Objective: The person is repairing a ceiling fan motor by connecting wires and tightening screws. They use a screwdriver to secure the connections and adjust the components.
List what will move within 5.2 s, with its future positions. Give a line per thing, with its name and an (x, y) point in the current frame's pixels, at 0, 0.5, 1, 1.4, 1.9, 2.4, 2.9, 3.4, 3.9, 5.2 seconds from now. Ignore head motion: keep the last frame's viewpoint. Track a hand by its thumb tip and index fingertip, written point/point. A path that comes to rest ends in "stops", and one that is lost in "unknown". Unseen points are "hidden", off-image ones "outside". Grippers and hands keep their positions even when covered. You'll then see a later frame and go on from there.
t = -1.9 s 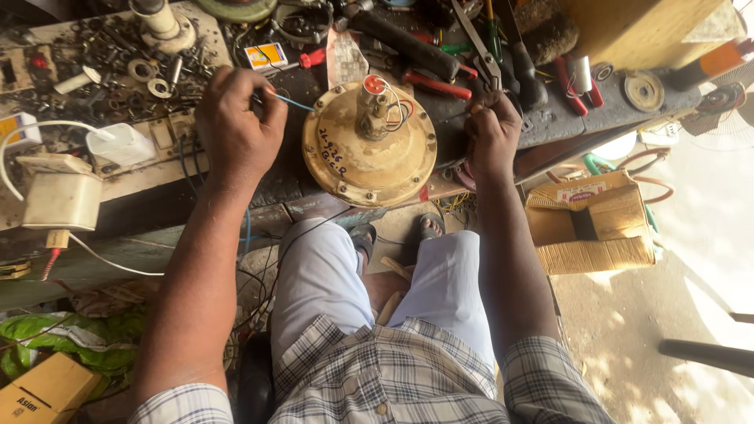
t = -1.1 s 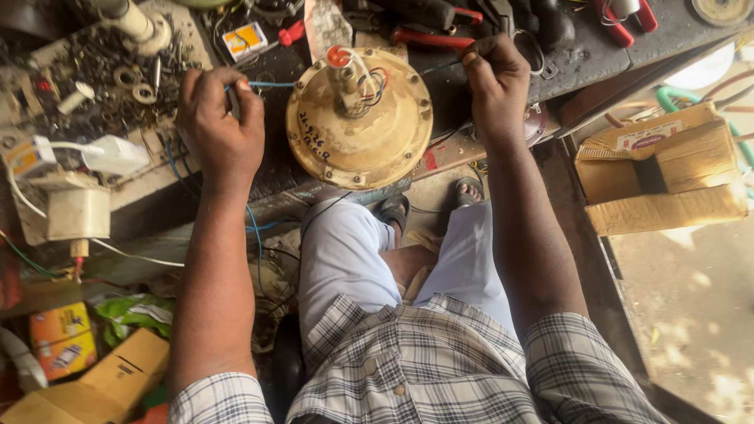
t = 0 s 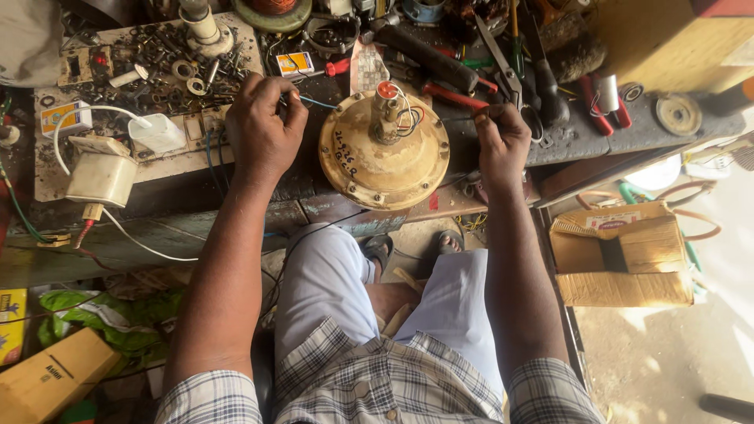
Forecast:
blue test lead wire: (459, 117) (459, 119) (460, 119) (462, 119) (460, 120) (458, 120) (460, 121) (472, 126) (413, 156) (407, 150)
right hand: (479, 114)/(476, 116) (482, 115)/(479, 117) (485, 115)/(481, 117) (485, 116)/(478, 117) (483, 116)/(477, 118) (482, 116)/(477, 117) (482, 117)/(476, 118) (485, 141)/(488, 143) (419, 173)/(426, 173) (415, 168)/(420, 169)

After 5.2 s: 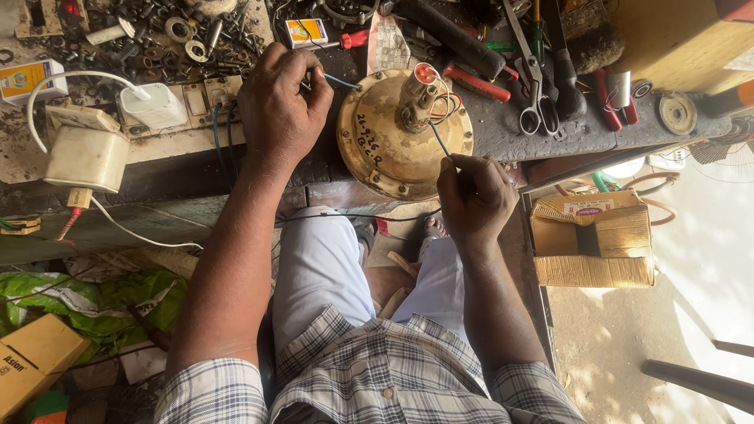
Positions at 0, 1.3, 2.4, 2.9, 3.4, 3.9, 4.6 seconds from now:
blue test lead wire: (339, 80) (338, 81) (370, 121) (386, 129) (387, 128) (388, 133) (398, 139)
left hand: (317, 69)/(312, 71) (316, 71)/(311, 72) (345, 132)/(339, 131) (366, 137)/(358, 131) (366, 136)/(358, 132) (369, 139)/(361, 136) (379, 146)/(372, 144)

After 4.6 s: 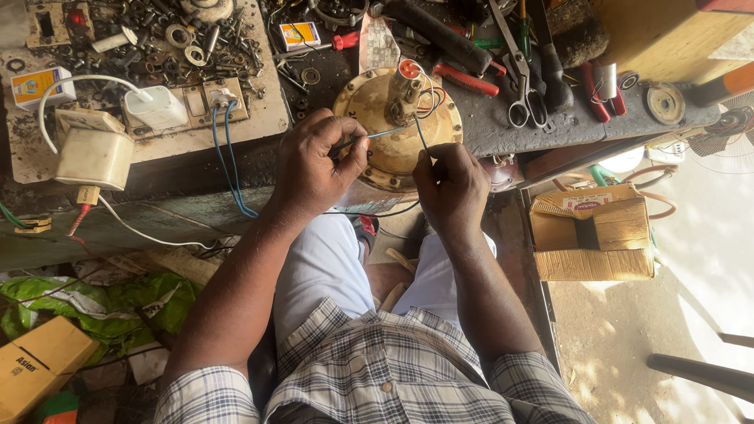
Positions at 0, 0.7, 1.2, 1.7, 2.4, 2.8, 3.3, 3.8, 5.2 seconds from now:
blue test lead wire: (383, 133) (387, 135) (392, 136) (398, 146) (394, 139) (395, 138) (398, 135) (402, 134) (409, 133)
blue test lead wire: (422, 133) (427, 129) (427, 129) (427, 129) (428, 131) (428, 130) (428, 131) (429, 131) (439, 123)
left hand: (364, 139)/(357, 138) (368, 142)/(361, 139) (374, 147)/(369, 143) (386, 162)/(379, 160) (381, 152)/(374, 153) (381, 152)/(375, 151) (383, 150)/(374, 149) (392, 146)/(384, 148) (401, 151)/(395, 152)
right hand: (424, 157)/(431, 159) (428, 152)/(437, 156) (427, 153)/(436, 155) (427, 152)/(437, 155) (428, 152)/(437, 156) (429, 152)/(437, 156) (429, 154)/(437, 156) (429, 153)/(437, 155) (456, 136)/(458, 131)

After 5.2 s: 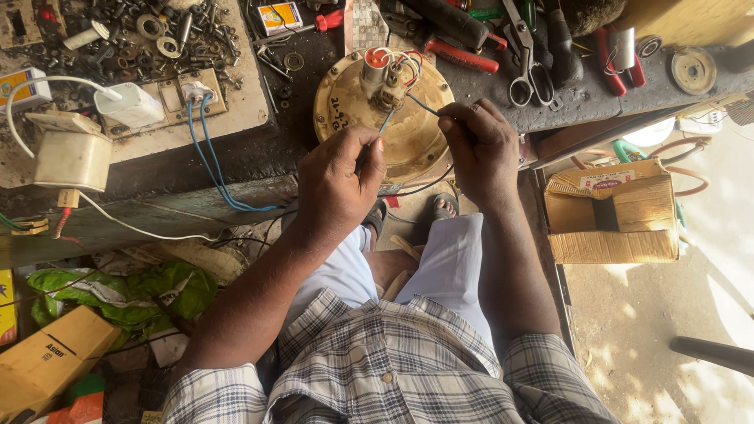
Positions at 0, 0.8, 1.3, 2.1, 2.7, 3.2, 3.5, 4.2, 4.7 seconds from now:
blue test lead wire: (386, 120) (387, 153) (371, 197) (322, 227) (335, 224) (337, 229) (336, 232) (323, 240) (335, 261)
blue test lead wire: (424, 106) (452, 151) (378, 211) (325, 233) (343, 224) (343, 233) (338, 237) (322, 245) (343, 264)
left hand: (380, 140)/(372, 141) (379, 180)/(374, 171) (372, 229)/(373, 210) (322, 255)/(320, 237) (340, 263)/(335, 239) (346, 270)/(336, 245) (346, 274)/(338, 251) (334, 280)/(323, 257) (344, 288)/(334, 266)
right hand: (443, 119)/(446, 114) (454, 173)/(455, 170) (380, 239)/(383, 228) (325, 261)/(335, 244) (341, 251)/(349, 244) (346, 260)/(350, 250) (342, 264)/(345, 255) (326, 272)/(328, 261) (347, 273)/(348, 264)

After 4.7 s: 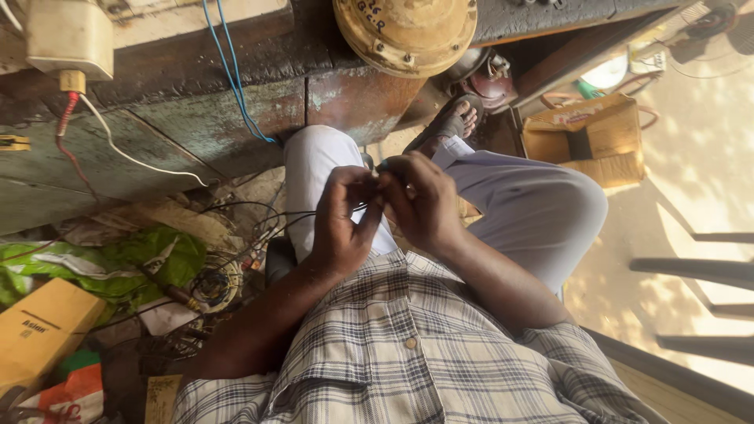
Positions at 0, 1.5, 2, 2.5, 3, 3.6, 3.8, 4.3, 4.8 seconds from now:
blue test lead wire: (371, 168) (443, 39) (445, 56) (435, 58) (428, 72) (427, 78) (424, 74) (406, 76) outside
blue test lead wire: (382, 168) (471, 60) (476, 62) (466, 61) (445, 71) (442, 73) (441, 72) (438, 75) (534, 12)
left hand: (380, 199)/(370, 174) (445, 170)/(441, 161) (262, 2)/outside (298, 40)/outside (412, 70)/(417, 49) (412, 78)/(403, 64) (408, 78)/(401, 58) (384, 82)/(376, 69) (263, 32)/outside
right hand: (386, 178)/(387, 168) (477, 61)/(468, 45) (485, 74)/(471, 57) (478, 72)/(460, 62) (461, 83)/(436, 83) (457, 82)/(435, 86) (457, 82)/(436, 85) (441, 90)/(432, 73) (523, 31)/(518, 11)

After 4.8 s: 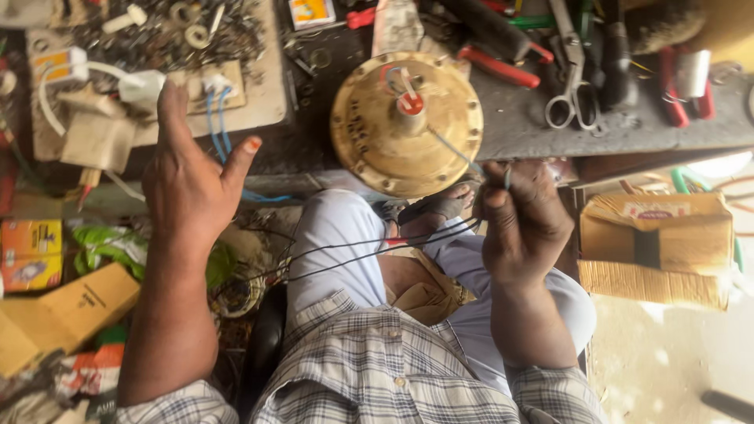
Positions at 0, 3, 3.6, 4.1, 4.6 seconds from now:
blue test lead wire: (457, 153) (504, 148) (514, 144) (519, 129) (509, 128)
blue test lead wire: (508, 177) (544, 170) (554, 164) (557, 147) (547, 144)
green-handled screwdriver: (534, 21) (534, 21) outside outside (322, 14)
right hand: (491, 194)/(492, 170) (533, 179)/(536, 161) (541, 175)/(541, 158) (543, 165)/(543, 149) (534, 160)/(532, 145)

